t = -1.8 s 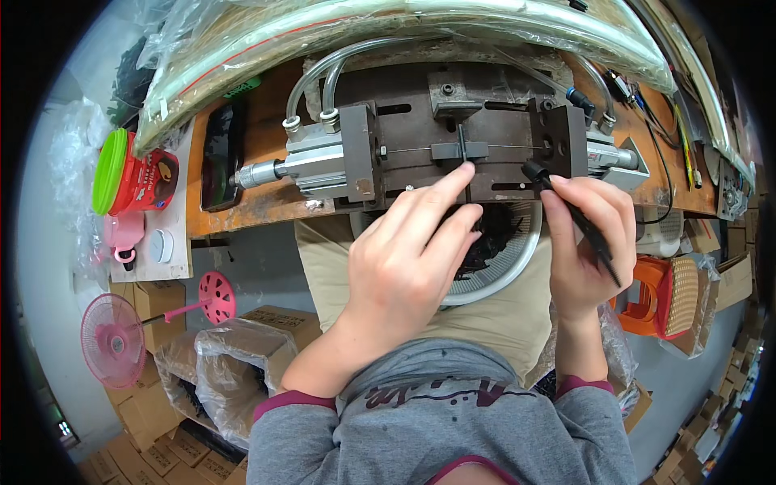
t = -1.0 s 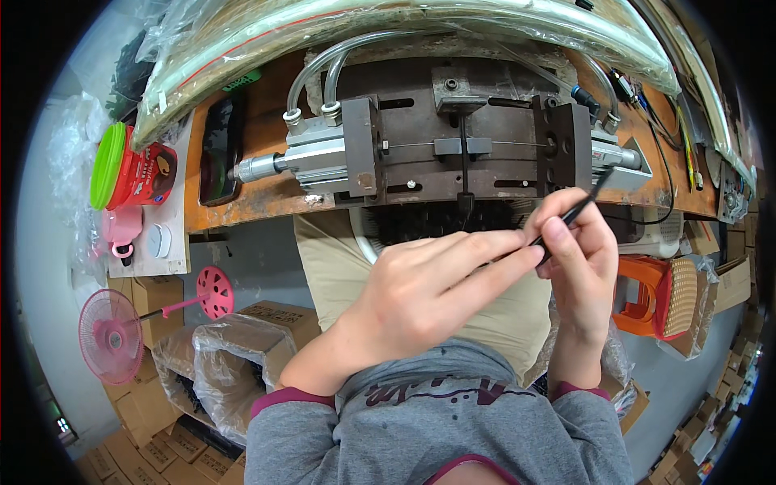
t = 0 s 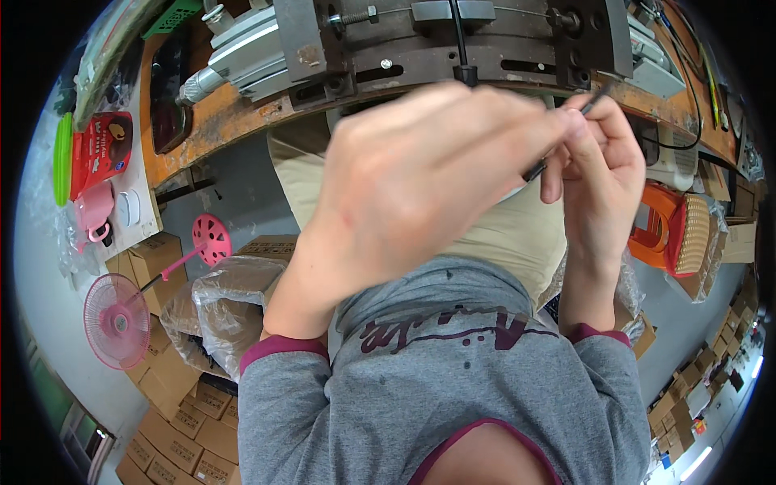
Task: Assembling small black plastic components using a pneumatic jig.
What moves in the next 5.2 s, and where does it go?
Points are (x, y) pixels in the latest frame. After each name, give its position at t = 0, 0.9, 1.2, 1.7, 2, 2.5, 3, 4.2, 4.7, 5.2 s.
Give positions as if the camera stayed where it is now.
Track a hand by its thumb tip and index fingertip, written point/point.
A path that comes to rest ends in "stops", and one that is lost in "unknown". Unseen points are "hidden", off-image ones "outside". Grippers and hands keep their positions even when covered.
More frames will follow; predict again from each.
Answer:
black plastic stem: (564, 133) (456, 2) (451, 1) (462, 62) hidden hidden hidden hidden hidden hidden
black plastic stem: hidden hidden hidden (543, 168) (538, 167) (531, 169) (545, 192) hidden hidden hidden
thin metal pin: hidden hidden hidden hidden hidden hidden hidden (654, 136) (617, 134) (601, 122)
left hand: (507, 159)/(533, 121) (461, 99)/(466, 68) (463, 102)/(463, 70) (496, 208)/(512, 170) (501, 220)/(514, 187) (495, 238)/(521, 197) (511, 237)/(523, 224) (103, 108)/(112, 117) outside outside
right hand: (568, 116)/(561, 110) (477, 180)/(480, 175) (495, 187)/(493, 175) (531, 176)/(537, 159) (530, 171)/(543, 167) (531, 154)/(539, 159) (588, 110)/(564, 107) (686, 144)/(678, 118) (651, 143)/(648, 116) (636, 147)/(633, 123)

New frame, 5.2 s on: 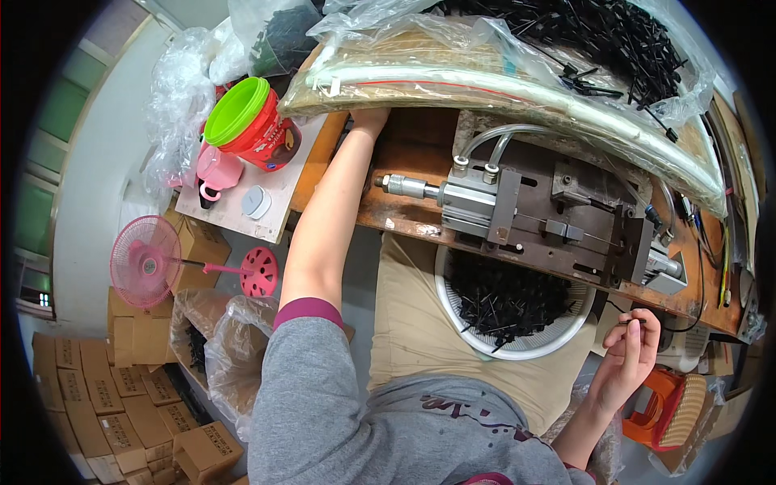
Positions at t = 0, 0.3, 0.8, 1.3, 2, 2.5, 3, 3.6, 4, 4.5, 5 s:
thin metal pin: (617, 308) (617, 309) (597, 304) (570, 297) hidden hidden hidden hidden hidden hidden hidden
black plastic stem: hidden hidden (318, 188) (542, 331) (545, 331) (549, 328) (562, 238) (561, 219) (562, 219) (562, 222) hidden
bunch of black plastic stems: hidden hidden hidden hidden hidden hidden hidden (565, 71) (606, 58) (606, 56) (625, 202)
left hand: (397, 78)/(380, 60) (339, 72)/(329, 63) (332, 195)/(322, 156) (513, 366)/(532, 344) (512, 369)/(530, 345) (515, 367)/(534, 345) (541, 305)/(551, 284) (547, 284)/(554, 267) (547, 284)/(553, 267) (547, 288)/(550, 271) (556, 282)/(563, 232)
right hand: (634, 324)/(637, 309) (634, 323)/(635, 309) (617, 309)/(613, 299) (592, 278)/(573, 283) (583, 289)/(565, 291) (582, 295)/(566, 292) (645, 196)/(643, 180) (592, 88)/(575, 64) (594, 68)/(594, 53) (600, 71)/(602, 55) (614, 185)/(612, 158)

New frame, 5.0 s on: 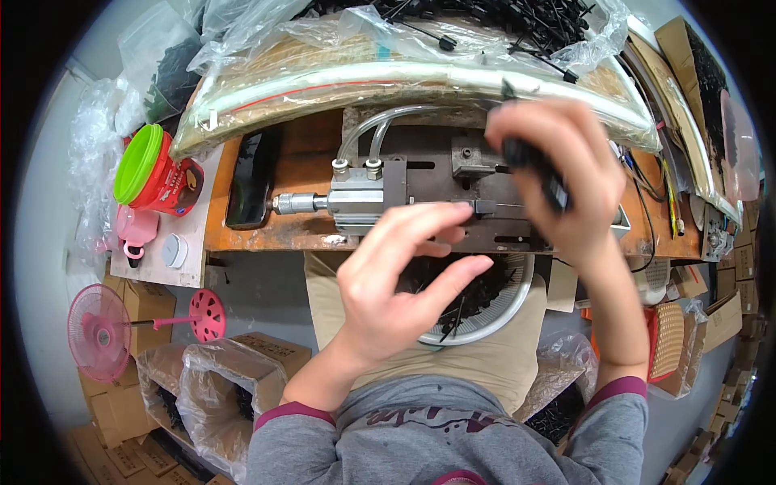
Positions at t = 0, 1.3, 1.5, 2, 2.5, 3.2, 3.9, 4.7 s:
bunch of black plastic stems: (531, 160) hidden hidden hidden (588, 224) (589, 271) (524, 285) (561, 257)
black plastic stem: hidden hidden hidden hidden hidden (476, 194) (475, 216) hidden
left hand: (473, 264)/(465, 210) (438, 315)/(421, 303) (432, 321)/(413, 305) (425, 345)/(406, 338) (435, 330)/(428, 310) (477, 262)/(477, 241) (507, 310)/(511, 264) (472, 265)/(476, 242)
right hand: (516, 145)/(504, 116) (488, 173)/(490, 159) (434, 166)/(439, 141) (431, 176)/(435, 150) (567, 225)/(556, 201) (570, 261)/(585, 247) (531, 268)/(529, 244) (546, 249)/(559, 247)

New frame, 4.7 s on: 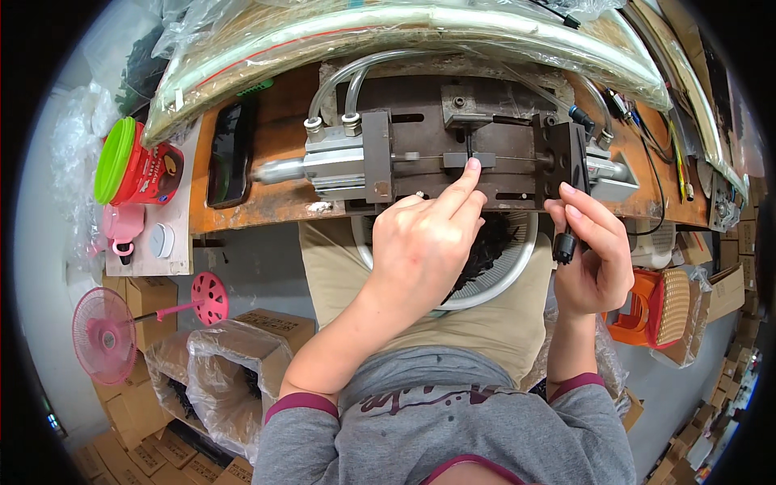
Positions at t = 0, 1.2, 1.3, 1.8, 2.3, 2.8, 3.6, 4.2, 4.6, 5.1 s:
black plastic stem: hidden (470, 148) (469, 149) (459, 208) hidden hidden hidden hidden hidden hidden
black plastic stem: hidden (569, 187) (546, 179) (469, 157) (471, 149) hidden hidden hidden hidden hidden
black plastic stem: hidden hidden hidden hidden outside outside (471, 147) (462, 177) hidden hidden
thin metal pin: hidden hidden hidden hidden hidden hidden (538, 113) (559, 199) (553, 220) (547, 230)
left hand: (471, 227)/(473, 202) (464, 227)/(472, 202) (464, 227)/(471, 203) (443, 268)/(454, 243) (442, 172)/(439, 137) (442, 0)/outside (461, 225)/(471, 203) (379, 188)/(373, 186) (245, 86)/(243, 76) (244, 75)/(229, 64)
right hand: (553, 209)/(569, 208) (541, 219)/(567, 194) (523, 223)/(541, 196) (480, 234)/(484, 215) (482, 226)/(484, 210) outside (554, 111)/(547, 91) (568, 202)/(570, 188) (553, 226)/(559, 215) (547, 237)/(561, 219)

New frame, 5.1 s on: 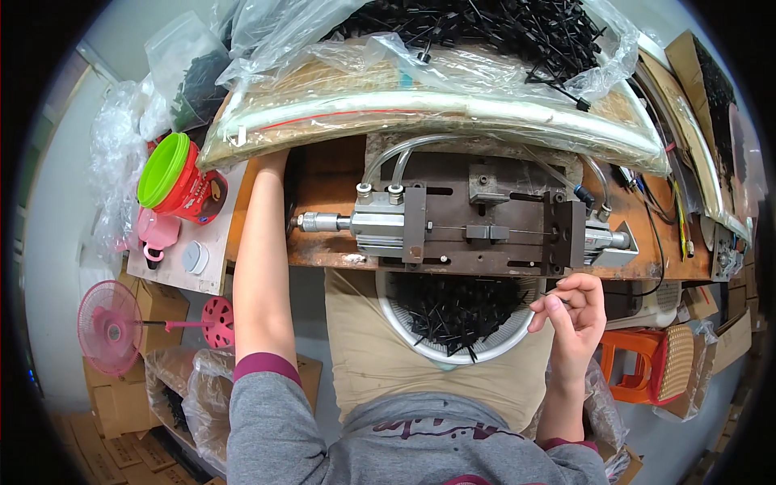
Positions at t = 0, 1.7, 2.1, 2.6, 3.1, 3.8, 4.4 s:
thin metal pin: (549, 292) (512, 306) (508, 308) (515, 306) (491, 290) (505, 297) hidden
black plastic stem: hidden hidden hidden hidden (386, 308) (485, 333) (488, 329)
left hand: (292, 120)/(279, 105) (275, 123)/(266, 114) (238, 123)/(236, 112) (226, 147)/(224, 141) (401, 296)/(415, 259) (464, 374)/(478, 349) (460, 366)/(471, 346)
right hand: (549, 298)/(562, 282) (513, 314)/(516, 305) (510, 314)/(514, 307) (522, 313)/(525, 306) (502, 294)/(496, 283) (517, 268)/(499, 282) (511, 282)/(495, 285)

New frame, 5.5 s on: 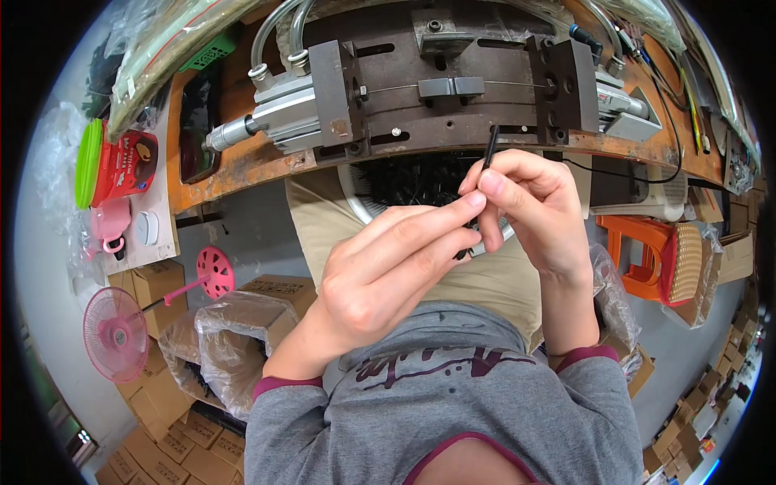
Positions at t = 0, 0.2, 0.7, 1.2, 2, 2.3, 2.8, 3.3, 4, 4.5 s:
black plastic stem: (480, 188) (459, 125) (452, 79) (447, 80) hidden hidden hidden hidden hidden hidden
bunch of black plastic stems: hidden hidden hidden hidden outside outside hidden (455, 132) (406, 163) (375, 159)
black plastic stem: hidden hidden hidden hidden hidden hidden hidden hidden (483, 118) (451, 80)
left hand: (450, 261)/(464, 228) (451, 200)/(459, 168) (457, 165)/(459, 136) (451, 166)/(455, 141) (477, 288)/(485, 215) (473, 289)/(479, 229) (444, 187)/(416, 114) (477, 142)/(484, 115) (420, 168)/(440, 171) (376, 150)/(416, 139)
right hand: (488, 173)/(465, 177) (497, 170)/(481, 156) (509, 182)/(500, 175) outside outside outside unknown

